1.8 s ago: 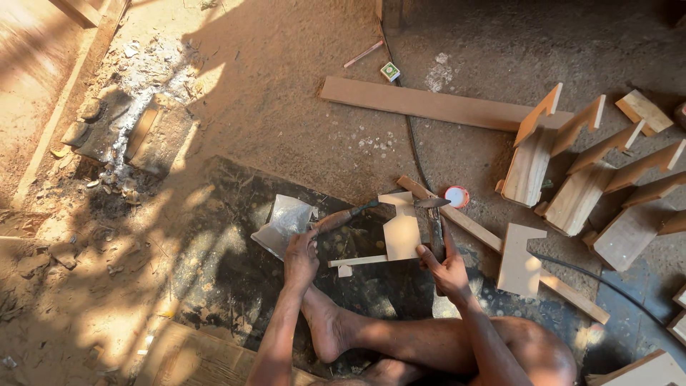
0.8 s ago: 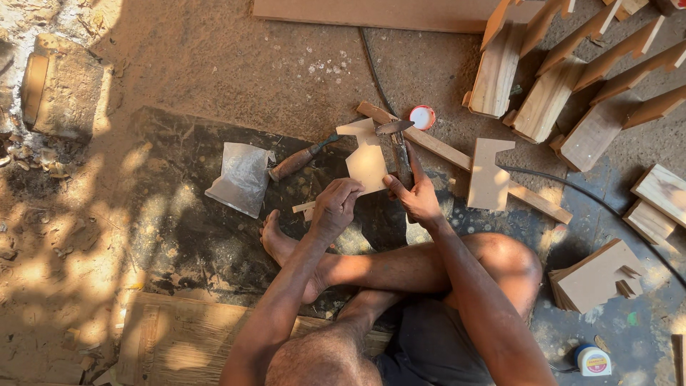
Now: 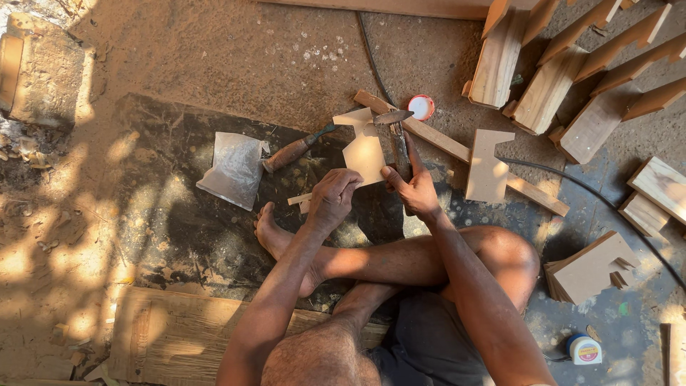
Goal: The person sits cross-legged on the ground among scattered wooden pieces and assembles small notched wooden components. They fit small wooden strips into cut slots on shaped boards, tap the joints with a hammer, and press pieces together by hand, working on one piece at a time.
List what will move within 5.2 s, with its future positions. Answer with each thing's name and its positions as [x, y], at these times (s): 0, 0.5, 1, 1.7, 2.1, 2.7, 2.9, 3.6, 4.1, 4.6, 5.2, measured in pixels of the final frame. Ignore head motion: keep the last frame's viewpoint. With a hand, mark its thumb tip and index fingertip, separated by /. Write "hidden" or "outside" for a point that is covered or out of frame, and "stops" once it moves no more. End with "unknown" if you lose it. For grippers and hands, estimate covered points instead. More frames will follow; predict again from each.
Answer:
hammer with wooden handle: [400, 145] [400, 144] [413, 153] [397, 184] [398, 182] [400, 191] [399, 186] [415, 188] [405, 145] stops
wooden base board with small feet: [320, 194] [320, 193] [320, 193] [322, 193] [322, 192] [322, 193] [321, 191] [321, 192] [324, 194] [303, 201] [304, 201]
left hand: [357, 182]/[359, 179] [357, 182]/[360, 180] [358, 181]/[356, 170] [360, 179]/[356, 171] [362, 180]/[355, 172] [361, 181]/[355, 173] [360, 181]/[354, 172] [359, 179]/[354, 170] [355, 186]/[352, 168] [367, 192]/[341, 138] [362, 194]/[348, 143]
right hand: [384, 170]/[406, 132] [384, 169]/[407, 133] [405, 182]/[430, 144] [416, 213]/[412, 179] [414, 210]/[413, 176] [409, 217]/[407, 182] [410, 214]/[410, 180] [414, 211]/[417, 178] [385, 181]/[421, 136] stops

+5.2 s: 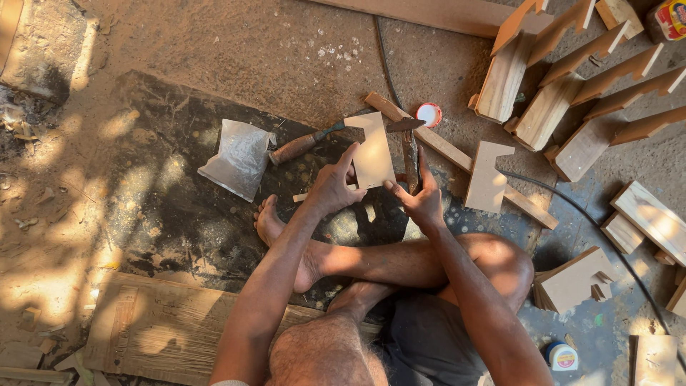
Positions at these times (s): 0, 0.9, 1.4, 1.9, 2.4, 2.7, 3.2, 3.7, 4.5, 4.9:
hammer with wooden handle: [409, 152] [409, 153] [409, 154] [410, 172] [412, 194] [399, 198] [425, 195] [414, 198] [397, 194] [395, 193]
left hand: [363, 195]/[353, 143] [368, 194]/[349, 151] [364, 192]/[351, 155] stops
right hand: [386, 183]/[421, 145] [387, 183]/[420, 146] [388, 184]/[421, 148] [414, 201]/[428, 166] [417, 222]/[429, 189] [411, 227]/[416, 194] [423, 218]/[438, 189] [411, 220]/[414, 190] stops

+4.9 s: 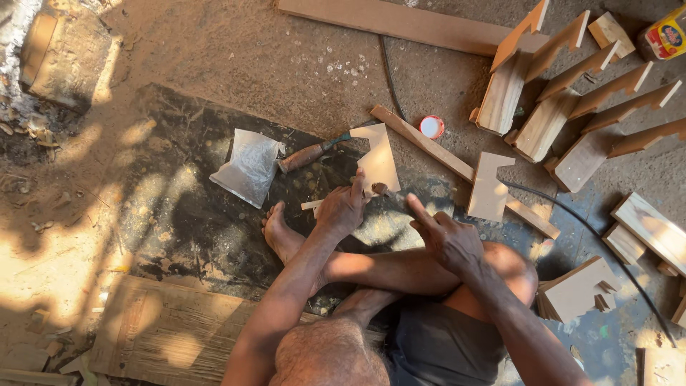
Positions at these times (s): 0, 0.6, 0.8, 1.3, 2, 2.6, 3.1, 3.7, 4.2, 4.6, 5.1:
hammer with wooden handle: [400, 202] [398, 207] [421, 208] [422, 194] [443, 191] stops
notched MDF panel: [377, 159] [377, 158] [376, 160] [377, 162] [361, 151] [349, 185] stops
wooden base board with small feet: [316, 204] [317, 203] [316, 204] [317, 204] [377, 203] [356, 216] [376, 212] stops
left hand: [367, 201]/[359, 170] [365, 200]/[359, 169] [365, 202]/[359, 168] [363, 202]/[358, 168] [368, 203]/[362, 183] [346, 229]/[334, 208] [336, 229]/[328, 205] [332, 235]/[325, 212] [331, 236]/[324, 212] [331, 235]/[323, 212] [333, 222]/[330, 207]
right hand: [412, 229]/[415, 196] [409, 227]/[411, 195] [414, 227]/[424, 197] [427, 224]/[450, 188] [384, 229]/[388, 204] [397, 213]/[378, 203] [427, 164]/[436, 142] [433, 135]/[424, 118] [430, 137]/[426, 122] [439, 136]/[435, 125] [450, 154]/[448, 139]

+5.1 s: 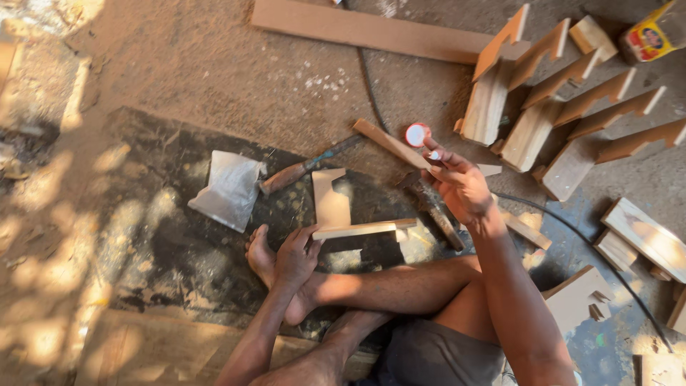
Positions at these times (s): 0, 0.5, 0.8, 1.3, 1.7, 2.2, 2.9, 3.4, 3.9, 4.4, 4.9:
wooden base board with small feet: [366, 228] [360, 235] [356, 236] [352, 236] stops
left hand: [321, 240]/[316, 225] [321, 238]/[318, 223] [322, 236]/[320, 222] [325, 236]/[323, 223] [325, 236]/[322, 223] [299, 235]/[290, 211] stops
right hand: [436, 168]/[433, 153] [344, 265]/[340, 228] [338, 264]/[331, 228] [347, 263]/[343, 230] [344, 265]/[347, 227] [330, 266]/[329, 229] [339, 267]/[346, 228] [335, 270]/[340, 230] [346, 268]/[359, 226] [361, 251]/[371, 231] [463, 212]/[528, 170]

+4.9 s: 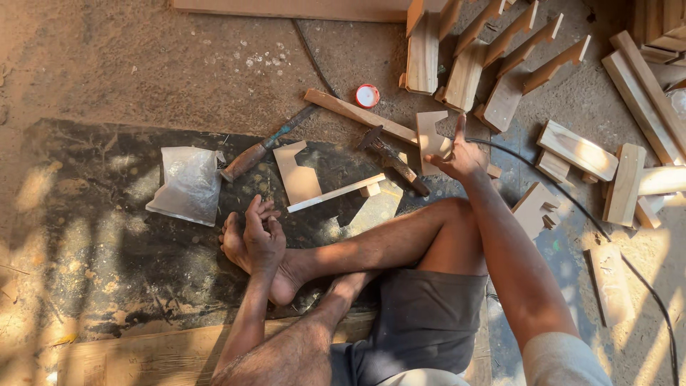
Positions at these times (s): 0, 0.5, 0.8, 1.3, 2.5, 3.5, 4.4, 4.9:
notched MDF panel: [433, 143] [438, 138] [408, 134] [329, 160] [295, 171] stops
left hand: [272, 218]/[258, 194] [272, 218]/[258, 193] [267, 228]/[254, 210] [273, 246]/[258, 221] [293, 197]/[281, 182] [303, 214]/[299, 200] [308, 224]/[291, 209] [264, 208]/[257, 202]
right hand: [422, 160]/[469, 109] [443, 137]/[483, 94] [425, 140]/[446, 108] [347, 160]/[354, 123] [314, 193]/[315, 139] [316, 202]/[314, 146] stops

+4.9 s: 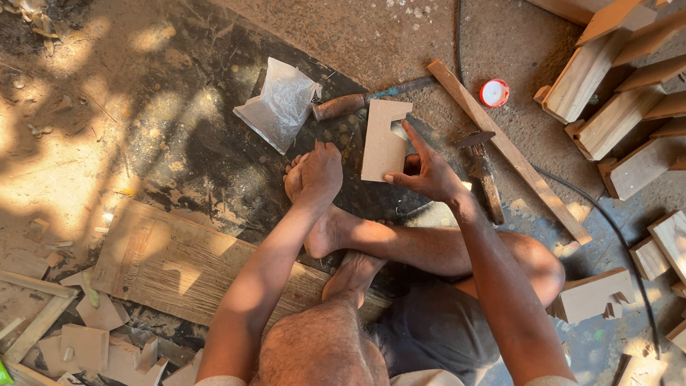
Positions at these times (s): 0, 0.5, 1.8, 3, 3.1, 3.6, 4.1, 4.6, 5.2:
hammer with wooden handle: [483, 173] [483, 173] [483, 173] [483, 173] [483, 173] [479, 166] [476, 167] [409, 188] [416, 191]
left hand: [331, 159]/[328, 150] [339, 166]/[340, 161] [362, 178]/[357, 164] [366, 179]/[369, 179] [366, 180]/[370, 178] [369, 178]/[368, 173] [371, 174]/[367, 164] stops
right hand: [388, 179]/[410, 122] [388, 180]/[408, 122] [383, 181]/[405, 123] [383, 179]/[405, 120] [390, 176]/[412, 118] [475, 197]/[509, 155] [467, 205]/[491, 180] [421, 221]/[426, 183] [421, 220]/[428, 184]

